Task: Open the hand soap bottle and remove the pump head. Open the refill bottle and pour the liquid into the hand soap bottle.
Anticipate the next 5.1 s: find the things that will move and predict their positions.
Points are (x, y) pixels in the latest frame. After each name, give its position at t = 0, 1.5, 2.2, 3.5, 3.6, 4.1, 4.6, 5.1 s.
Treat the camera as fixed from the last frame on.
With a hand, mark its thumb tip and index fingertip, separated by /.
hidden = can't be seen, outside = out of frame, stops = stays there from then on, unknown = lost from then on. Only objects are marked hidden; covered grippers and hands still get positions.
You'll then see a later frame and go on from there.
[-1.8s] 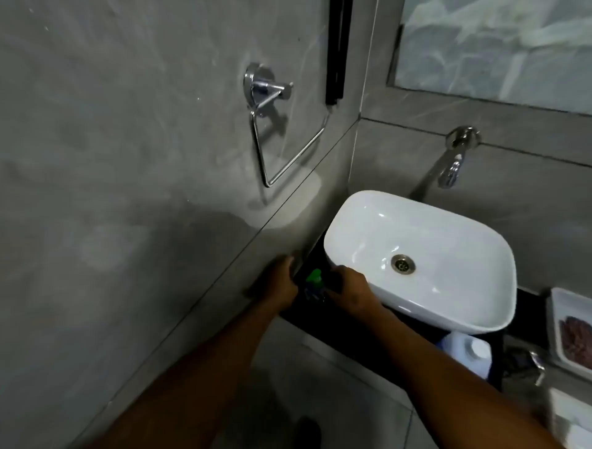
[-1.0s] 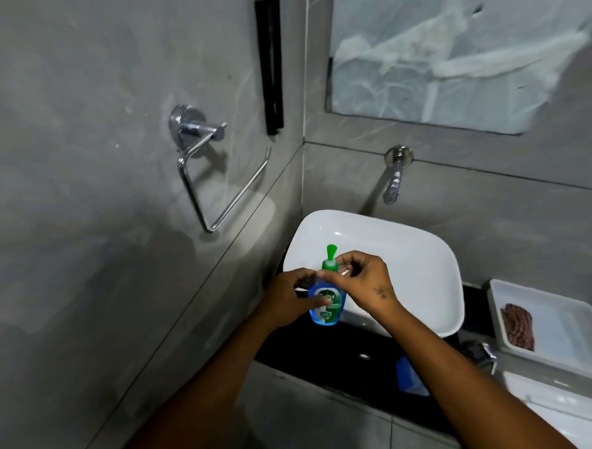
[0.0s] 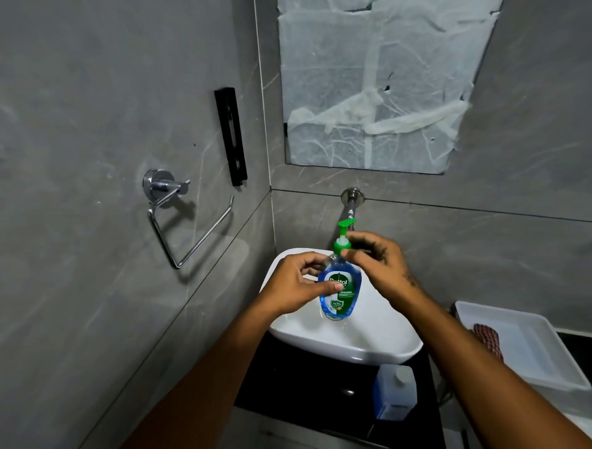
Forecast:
blue hand soap bottle: (339, 290) (295, 335) (246, 396) (272, 379) stops
green pump head with tube: (343, 241) (349, 253) (281, 367) (291, 364) stops
translucent square refill bottle: (394, 393) (394, 393) (394, 393) (394, 393) (394, 393) (419, 386) (430, 354) (419, 343)
small white screw cap: (402, 378) (402, 378) (402, 378) (402, 378) (402, 378) (428, 350) (438, 314) (426, 302)
left hand: (342, 287)/(335, 264) (297, 347)/(296, 324) (248, 411)/(246, 386) (329, 397)/(316, 358) (374, 416)/(357, 364) (426, 400)/(405, 369) (433, 364)/(423, 328) (424, 347)/(412, 312)
right hand: (337, 251)/(341, 236) (351, 257)/(353, 246) (295, 372)/(291, 370) (392, 373)/(393, 362) (409, 372)/(416, 363) (414, 349)/(445, 361) (435, 327)/(425, 305) (424, 313)/(420, 292)

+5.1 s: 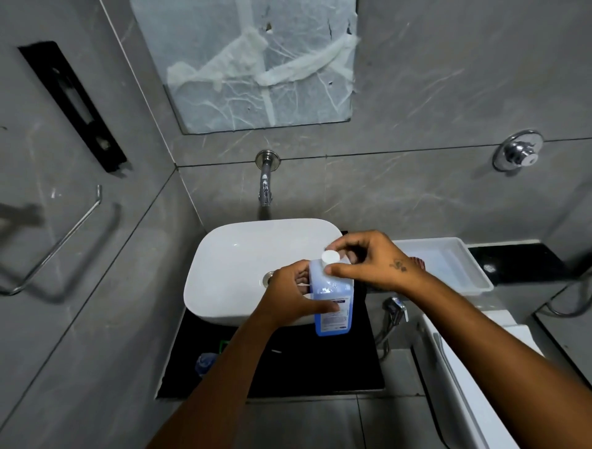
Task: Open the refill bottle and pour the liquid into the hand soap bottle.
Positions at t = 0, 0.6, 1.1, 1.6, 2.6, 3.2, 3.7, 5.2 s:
blue hand soap bottle: (206, 365) (206, 365) (206, 365) (206, 365) (206, 365) (206, 365) (209, 369) (284, 271)
translucent square refill bottle: (333, 297) (328, 299) (330, 303) (325, 309) (319, 342) (324, 348) (318, 347) (329, 225)
small white screw cap: (330, 257) (328, 260) (330, 267) (360, 272) hidden hidden (350, 345) (350, 345)
left hand: (336, 300)/(325, 269) (332, 301)/(323, 272) (334, 304)/(324, 276) (331, 323)/(320, 288) (330, 365)/(314, 329) (284, 370)/(265, 321) (213, 387)/(206, 360) (290, 273)/(274, 248)
right hand: (329, 269)/(325, 248) (316, 272)/(313, 252) (335, 281)/(313, 274) (350, 286)/(349, 264) (331, 369)/(325, 326) (326, 372)/(326, 327) (314, 371)/(318, 329) (330, 248)/(317, 196)

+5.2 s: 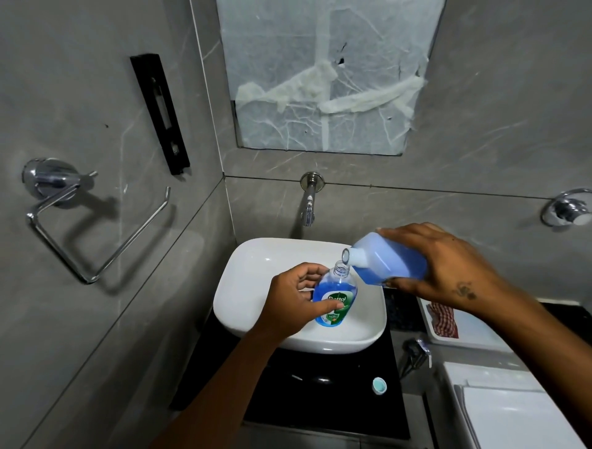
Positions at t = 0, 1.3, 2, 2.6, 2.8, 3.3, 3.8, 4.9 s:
blue hand soap bottle: (334, 298) (334, 292) (333, 294) (333, 296) (333, 296) (333, 298) (333, 299) (315, 326)
translucent square refill bottle: (388, 259) (391, 245) (393, 243) (393, 245) (393, 246) (393, 247) (392, 248) (362, 331)
left hand: (340, 301)/(327, 274) (340, 295)/(327, 270) (339, 299)/(327, 273) (340, 301)/(327, 275) (339, 303)/(326, 275) (341, 305)/(328, 276) (339, 306)/(327, 278) (319, 336)/(306, 307)
right hand: (389, 283)/(381, 229) (400, 269)/(386, 218) (404, 266)/(388, 215) (405, 268)/(388, 216) (403, 269)/(389, 217) (405, 272)/(390, 219) (403, 272)/(388, 220) (363, 356)/(375, 315)

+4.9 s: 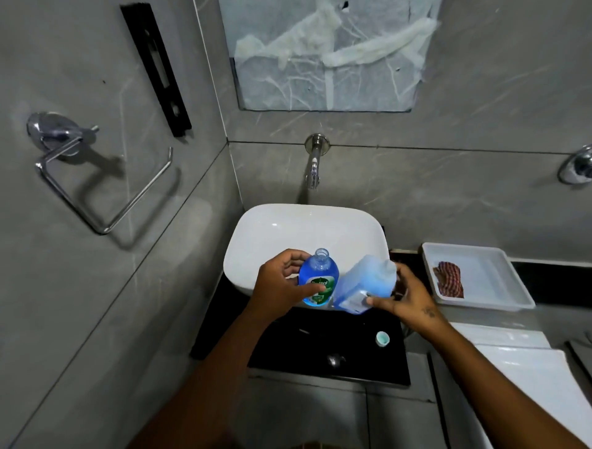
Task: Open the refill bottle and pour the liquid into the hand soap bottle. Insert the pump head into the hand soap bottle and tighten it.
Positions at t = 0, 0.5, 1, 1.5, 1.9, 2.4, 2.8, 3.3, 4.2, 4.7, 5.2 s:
blue hand soap bottle: (318, 280) (304, 289) (302, 299) (279, 304) (226, 332) (202, 343) (246, 323) (305, 315) (312, 296) (307, 292) (302, 290)
green pump head with tube: (302, 331) (302, 331) (302, 331) (302, 331) (302, 331) (254, 314) (257, 217) (305, 232) (313, 260) (307, 259) (302, 256)
translucent square refill bottle: (364, 285) (371, 306) (360, 333) stops
left hand: (323, 289)/(310, 262) (309, 301)/(296, 273) (311, 307)/(298, 280) (285, 315)/(273, 287) (233, 344)/(218, 316) (209, 355)/(195, 326) (251, 333)/(238, 304) (305, 326)/(294, 295) (316, 302)/(302, 272) (310, 297)/(297, 269) (304, 293)/(291, 266)
right hand: (365, 307)/(378, 270) (371, 327)/(378, 286) (363, 354)/(363, 314) (378, 366)/(376, 315) (271, 319)/(268, 313) (266, 315)/(263, 317) (263, 215)/(268, 192) (312, 233)/(322, 197) (316, 275)/(321, 241) (305, 273)/(308, 249) (296, 272)/(296, 251)

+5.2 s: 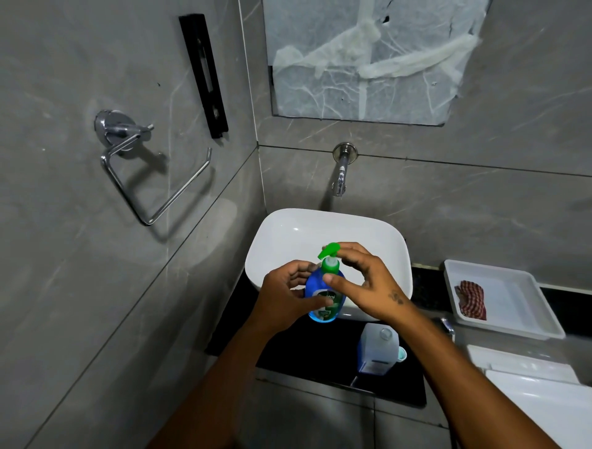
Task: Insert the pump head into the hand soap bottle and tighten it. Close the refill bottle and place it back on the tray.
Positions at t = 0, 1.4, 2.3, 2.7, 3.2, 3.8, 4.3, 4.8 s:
blue hand soap bottle: (325, 295) (279, 312) (245, 331) stops
green pump head with tube: (330, 261) (276, 296) (240, 312) stops
translucent square refill bottle: (378, 349) (378, 349) (378, 349) (378, 349) (381, 345) (386, 335) (382, 319) (380, 307)
small white screw cap: (401, 354) (401, 354) (401, 354) (401, 354) (402, 352) (418, 315) (400, 297) (390, 277)
left hand: (327, 299)/(315, 271) (275, 326)/(273, 296) (241, 347)/(234, 319) (317, 389)/(307, 356) (393, 369)/(377, 331) (397, 357)/(383, 318) (389, 335)/(378, 299) (390, 318)/(375, 280)
right hand: (322, 277)/(323, 256) (297, 311)/(286, 308) (261, 333)/(262, 330) (382, 411)/(382, 400) (402, 365)/(400, 345) (418, 326)/(410, 313) (407, 308)/(387, 290) (392, 291)/(386, 274)

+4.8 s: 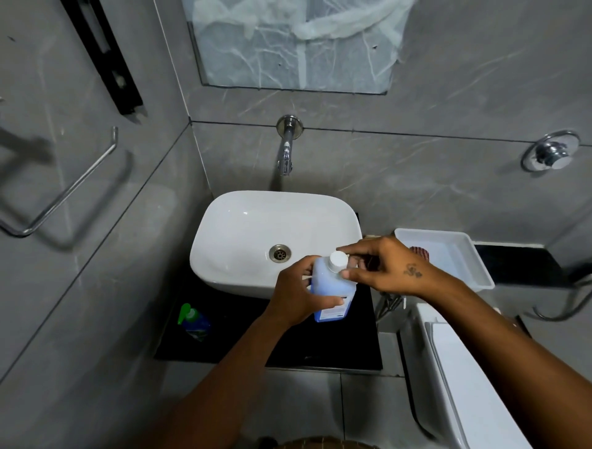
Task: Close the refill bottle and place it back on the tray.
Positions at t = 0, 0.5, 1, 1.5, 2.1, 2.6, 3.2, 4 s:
translucent square refill bottle: (333, 289) (332, 282) (330, 279) (330, 278) (328, 278) (331, 280) (329, 284) (439, 252)
small white screw cap: (339, 260) (337, 250) (335, 248) (335, 247) (334, 247) (336, 248) (333, 253) (452, 227)
left hand: (342, 299)/(326, 262) (343, 287)/(331, 250) (341, 278)/(327, 245) (340, 276)/(327, 243) (337, 278)/(323, 246) (340, 282)/(327, 246) (334, 290)/(323, 257) (454, 260)/(432, 235)
right hand: (342, 274)/(335, 256) (339, 262)/(336, 233) (335, 261)/(335, 229) (332, 261)/(334, 222) (333, 257)/(328, 232) (334, 257)/(329, 231) (328, 260)/(323, 240) (469, 242)/(451, 255)

